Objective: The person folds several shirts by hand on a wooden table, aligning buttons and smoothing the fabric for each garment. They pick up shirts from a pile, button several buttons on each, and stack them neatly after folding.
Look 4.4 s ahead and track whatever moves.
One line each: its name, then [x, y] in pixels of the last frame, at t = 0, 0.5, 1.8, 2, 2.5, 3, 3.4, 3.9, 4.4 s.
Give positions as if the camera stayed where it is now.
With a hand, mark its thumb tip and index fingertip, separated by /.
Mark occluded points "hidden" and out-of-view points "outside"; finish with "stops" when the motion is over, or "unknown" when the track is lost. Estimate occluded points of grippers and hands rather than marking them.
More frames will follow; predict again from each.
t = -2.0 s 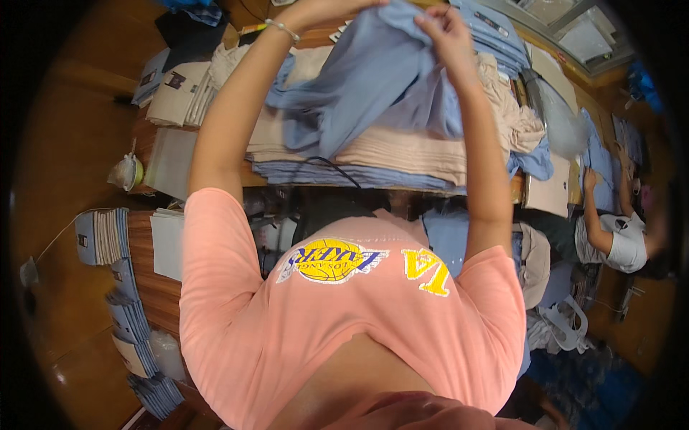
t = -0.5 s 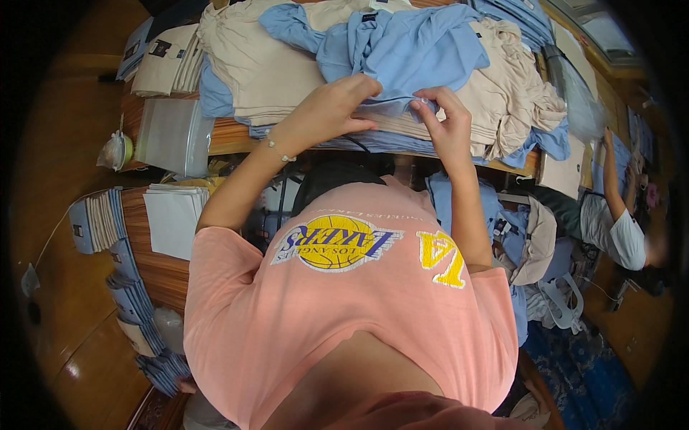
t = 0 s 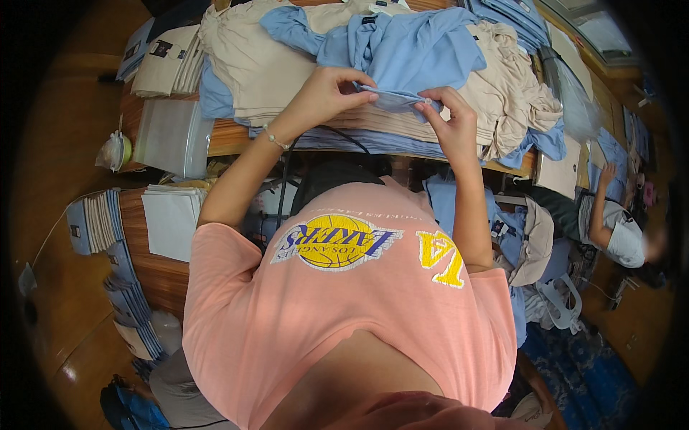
light blue button shirt: [396, 56] [395, 56] [396, 57] [389, 49] [381, 22] [396, 27] outside [382, 33] [379, 87]
left hand: [370, 99]/[369, 91] [371, 92]/[374, 82] [355, 97]/[355, 84] [361, 27]/[350, 9] outside/[283, 3] [323, 31]/[326, 40] outside [245, 59]/[256, 59] [258, 140]/[256, 134]
right hand: [419, 106]/[424, 97] [418, 106]/[423, 97] [410, 119]/[414, 110] [455, 43]/[462, 34] [533, 40]/[529, 43] [536, 52]/[528, 48] [564, 6]/[556, 0] [533, 109]/[532, 104] [499, 157]/[503, 150]

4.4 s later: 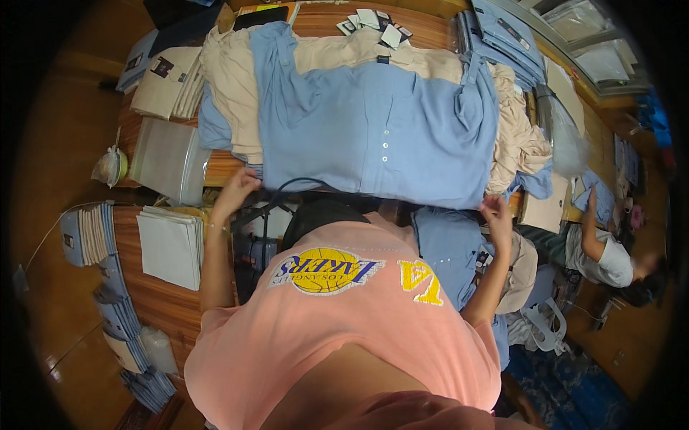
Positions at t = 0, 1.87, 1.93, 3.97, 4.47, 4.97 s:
light blue button shirt: [377, 131] [366, 147] [366, 147] [527, 371] [485, 339] [487, 334]
left hand: [256, 173]/[254, 166] [377, 93]/[368, 86] [376, 89]/[367, 81] [582, 350]/[583, 349] [497, 332]/[496, 330] [488, 332]/[484, 324]
right hand: [486, 202]/[491, 195] [393, 94]/[395, 92] [398, 92]/[401, 91] outside [459, 396]/[462, 393] [453, 388]/[454, 387]

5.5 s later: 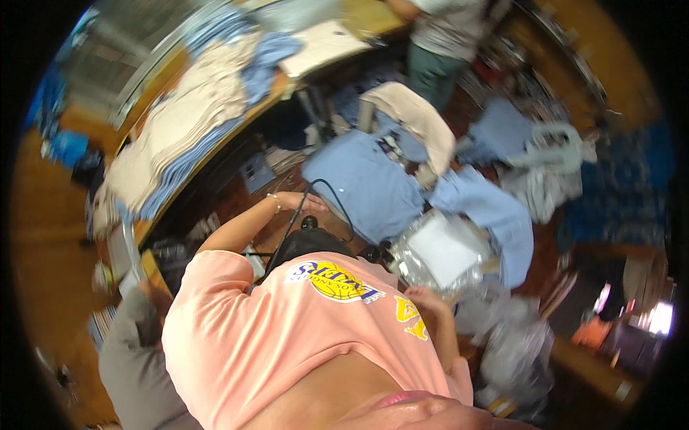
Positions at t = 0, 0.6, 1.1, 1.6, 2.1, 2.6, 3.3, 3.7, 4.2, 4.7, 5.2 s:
left hand: [326, 208]/[327, 211] [253, 198]/[263, 208] [238, 195]/[246, 201] [228, 198]/[236, 201] [227, 204]/[234, 207] [215, 210]/[222, 215] [207, 251]/[215, 255] [228, 281]/[240, 280] [195, 254]/[201, 256] [221, 233]/[226, 238] [249, 224]/[251, 223]
right hand: [408, 297]/[406, 298] [371, 249]/[371, 248] [329, 182]/[330, 184] [284, 180]/[286, 182] [268, 175]/[275, 175] [256, 165]/[261, 164] [217, 174]/[221, 170] [200, 195]/[203, 192] [206, 175]/[201, 175] [291, 161]/[291, 162] [276, 190]/[277, 186]

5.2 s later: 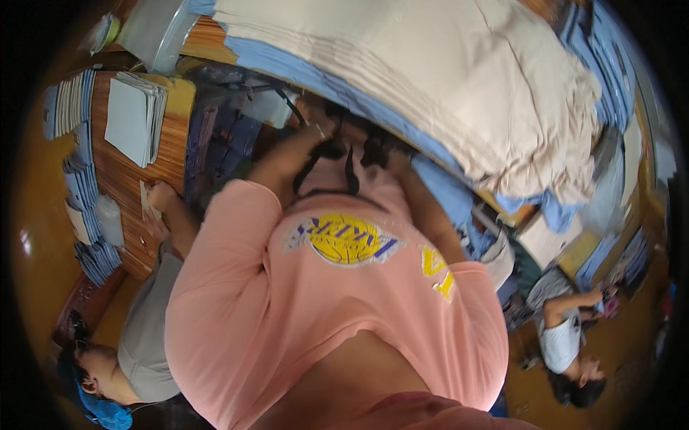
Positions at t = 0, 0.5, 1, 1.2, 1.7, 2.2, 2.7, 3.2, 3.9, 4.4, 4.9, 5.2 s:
beige button shirt: [431, 59] [431, 59] [431, 59] [431, 59] [431, 59] [411, 36] [414, 27] [416, 31] outside outside [449, 20] [437, 30]
left hand: [334, 145]/[335, 142] [371, 172]/[369, 167] [368, 174]/[364, 169] [352, 151]/[351, 145] [296, 17]/outside outside [229, 21]/[240, 12] outside outside outside outside outside
right hand: [386, 151]/[391, 144] [361, 161]/[365, 140] [363, 172]/[367, 152] [378, 166]/[382, 149] [475, 125]/[494, 104] [503, 149]/[504, 141] [509, 172]/[511, 167] outside outside outside [488, 5]/[495, 7] [446, 6]/[454, 14]

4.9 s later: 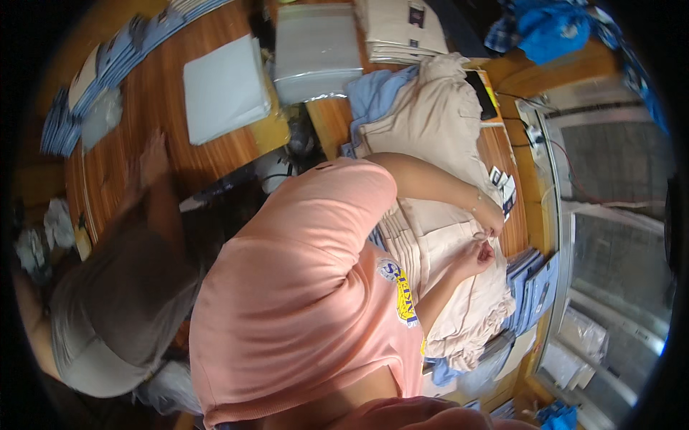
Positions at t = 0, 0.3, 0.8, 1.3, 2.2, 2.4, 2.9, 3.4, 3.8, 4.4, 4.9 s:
beige button shirt: [447, 220] [436, 224] [446, 222] [526, 220] [508, 236] [472, 226] [460, 226] [444, 228] [445, 228] [449, 226] [512, 206]
left hand: [488, 237]/[490, 237] [488, 224]/[492, 226] [515, 228]/[515, 224] [569, 231]/[573, 227] [533, 249]/[537, 239] [456, 245]/[460, 240] [432, 242]/[437, 238] [413, 246]/[417, 242] [417, 244]/[422, 240] [421, 240]/[425, 238] [580, 132]/[585, 123]
right hand: [482, 244]/[485, 246] [461, 233]/[461, 239] [492, 244]/[492, 245] [568, 281]/[577, 272] [538, 288]/[538, 282] [465, 275]/[468, 273] [442, 276]/[448, 274] [424, 276]/[430, 275] [424, 276]/[430, 275] [432, 277]/[441, 275] [546, 306]/[544, 301]

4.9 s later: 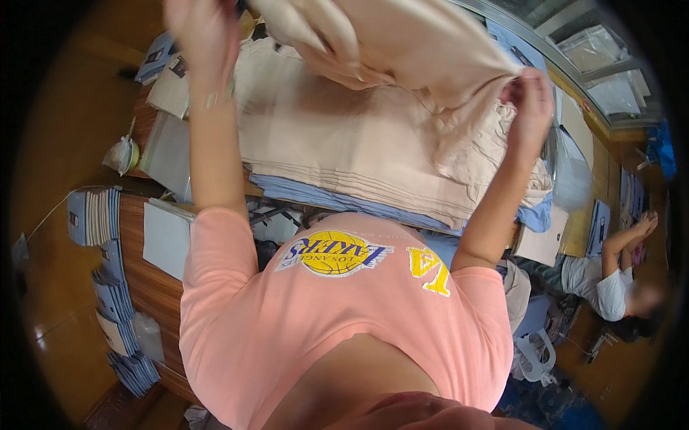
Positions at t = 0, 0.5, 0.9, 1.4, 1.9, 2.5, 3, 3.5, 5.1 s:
beige button shirt: [393, 45] [380, 74] [387, 74] [374, 115] [369, 120] [370, 86] [377, 48] [372, 144] [376, 153]
left hand: outside [309, 72]/[298, 75] [242, 56]/[244, 54] [270, 110]/[250, 110] [232, 108]/[239, 110] [188, 25]/[194, 7] [209, 61]/[218, 47] [235, 191]/[243, 185] [379, 111]/[378, 106]
right hand: [518, 69]/[511, 68] [459, 88]/[462, 89] [540, 133]/[538, 124] [470, 149]/[473, 154] [490, 142]/[489, 146] [581, 122]/[582, 110] [590, 163]/[587, 156] [491, 232]/[489, 225] [390, 118]/[393, 116]

